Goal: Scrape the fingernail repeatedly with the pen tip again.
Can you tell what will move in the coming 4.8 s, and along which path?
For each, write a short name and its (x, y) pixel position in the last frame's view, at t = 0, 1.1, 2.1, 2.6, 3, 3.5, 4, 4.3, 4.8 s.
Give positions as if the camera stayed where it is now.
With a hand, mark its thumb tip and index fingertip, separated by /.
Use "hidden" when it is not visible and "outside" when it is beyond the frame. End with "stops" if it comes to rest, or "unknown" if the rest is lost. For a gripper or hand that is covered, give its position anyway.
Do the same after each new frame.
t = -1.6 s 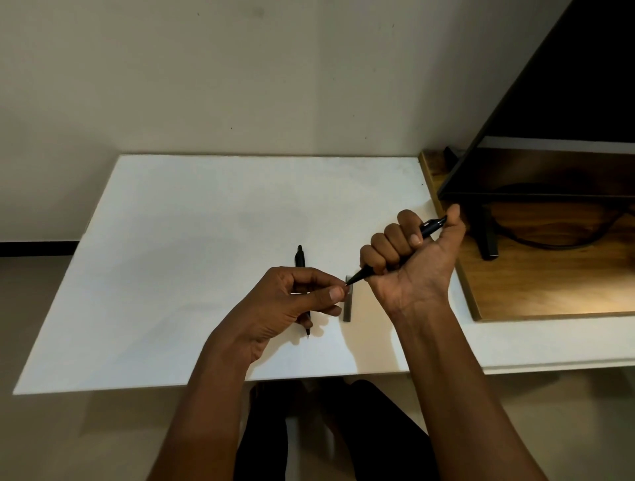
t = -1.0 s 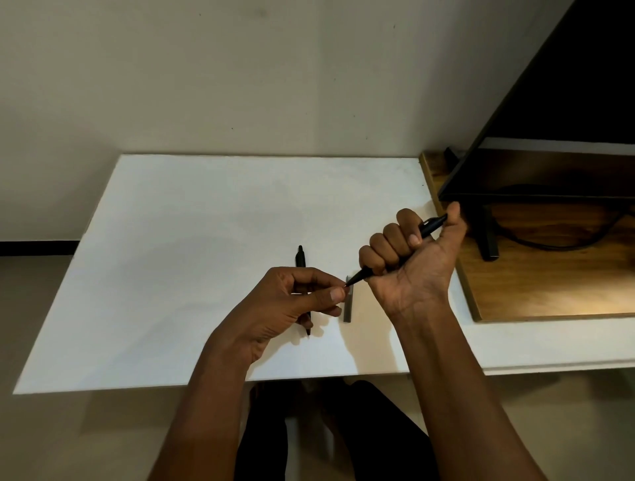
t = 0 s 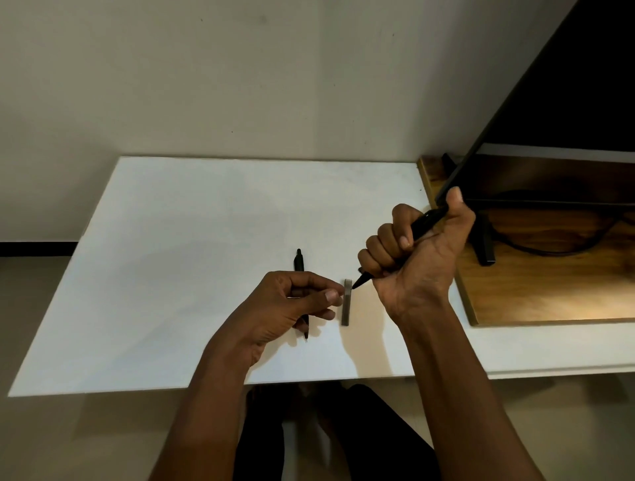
black click pen: (402, 247) (402, 252) (399, 254) (400, 252) (403, 234) (396, 252) (401, 252) stops
right hand: (446, 192)/(410, 246) (448, 208)/(419, 247) (445, 208)/(418, 248) (448, 202)/(417, 247) (458, 161)/(408, 239) (441, 200)/(407, 251) (446, 207)/(416, 250) stops

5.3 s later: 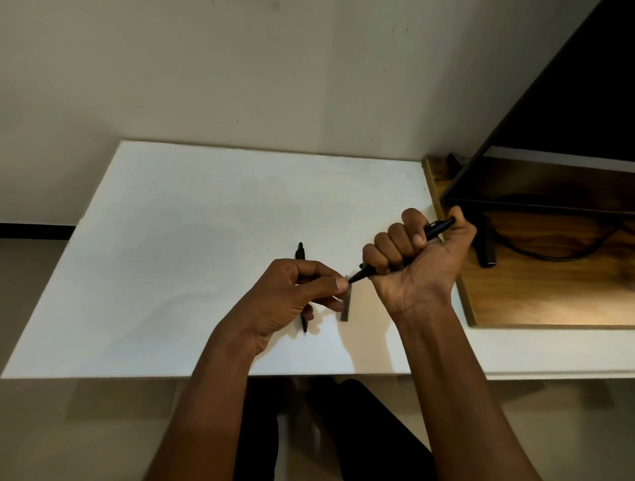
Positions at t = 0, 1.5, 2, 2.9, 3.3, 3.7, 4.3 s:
left hand: (343, 282)/(347, 290) (341, 280)/(348, 289) (339, 283)/(348, 289) (350, 286)/(357, 281) (353, 285)/(362, 280) (349, 283)/(359, 278) (345, 286)/(351, 287)
right hand: (447, 207)/(418, 246) (446, 212)/(419, 249) (448, 213)/(420, 248) (441, 215)/(419, 249) (422, 222)/(415, 252) (424, 221)/(415, 250) (437, 213)/(417, 248)

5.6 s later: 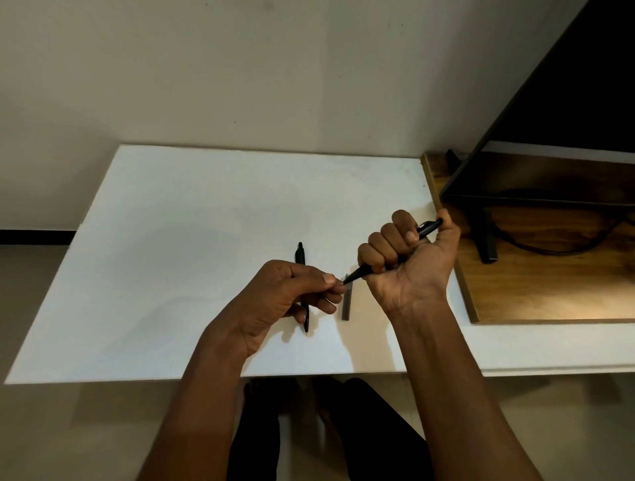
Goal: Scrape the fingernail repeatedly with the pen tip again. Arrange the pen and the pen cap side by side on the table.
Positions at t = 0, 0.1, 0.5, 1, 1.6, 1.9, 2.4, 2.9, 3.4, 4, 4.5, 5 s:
black click pen: (393, 252) (392, 253) (392, 253) (394, 252) (376, 247) (335, 279) (315, 279) (338, 261) stops
slim translucent lead case: (347, 299) (347, 299) (347, 299) (347, 299) (347, 299) (347, 299) (347, 299) (347, 299) (359, 289) (365, 272) (354, 268) (344, 265)
small black cap: (363, 263) (363, 263) (363, 263) (363, 263) (363, 263) (363, 263) (363, 263) (363, 263) (375, 261) (382, 253) (371, 246) (361, 244)
left hand: (330, 277)/(345, 290) (328, 276)/(344, 290) (329, 278)/(344, 290) (342, 289)/(350, 285) (305, 269)/(311, 268) (297, 277)/(296, 282) (312, 293)/(304, 285) (309, 272)/(307, 274) (362, 282)/(337, 276) (359, 269)/(343, 275) (347, 273)/(336, 279) (340, 270)/(330, 275)
right hand: (434, 211)/(411, 244) (432, 212)/(411, 245) (432, 212)/(410, 244) (432, 213)/(412, 243) (382, 215)/(363, 216) (330, 242)/(340, 273) (307, 255)/(325, 271) (373, 231)/(376, 247) (368, 266)/(358, 259) (371, 253)/(370, 254) (363, 250)/(361, 247) (358, 249)/(357, 243)

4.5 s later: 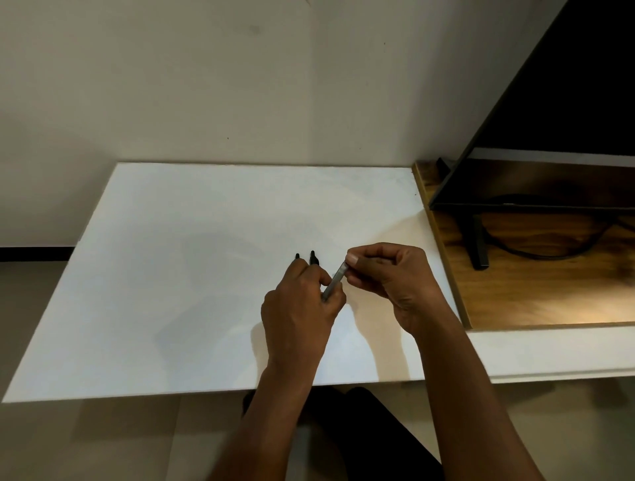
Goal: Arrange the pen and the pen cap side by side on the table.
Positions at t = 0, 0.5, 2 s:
slim translucent lead case: (334, 283) (327, 280) (338, 301)
left hand: (337, 285)/(326, 290) (331, 281)/(321, 287) (281, 282)/(281, 275)
right hand: (352, 261)/(350, 257) (347, 260)/(346, 254) (342, 281)/(335, 272)

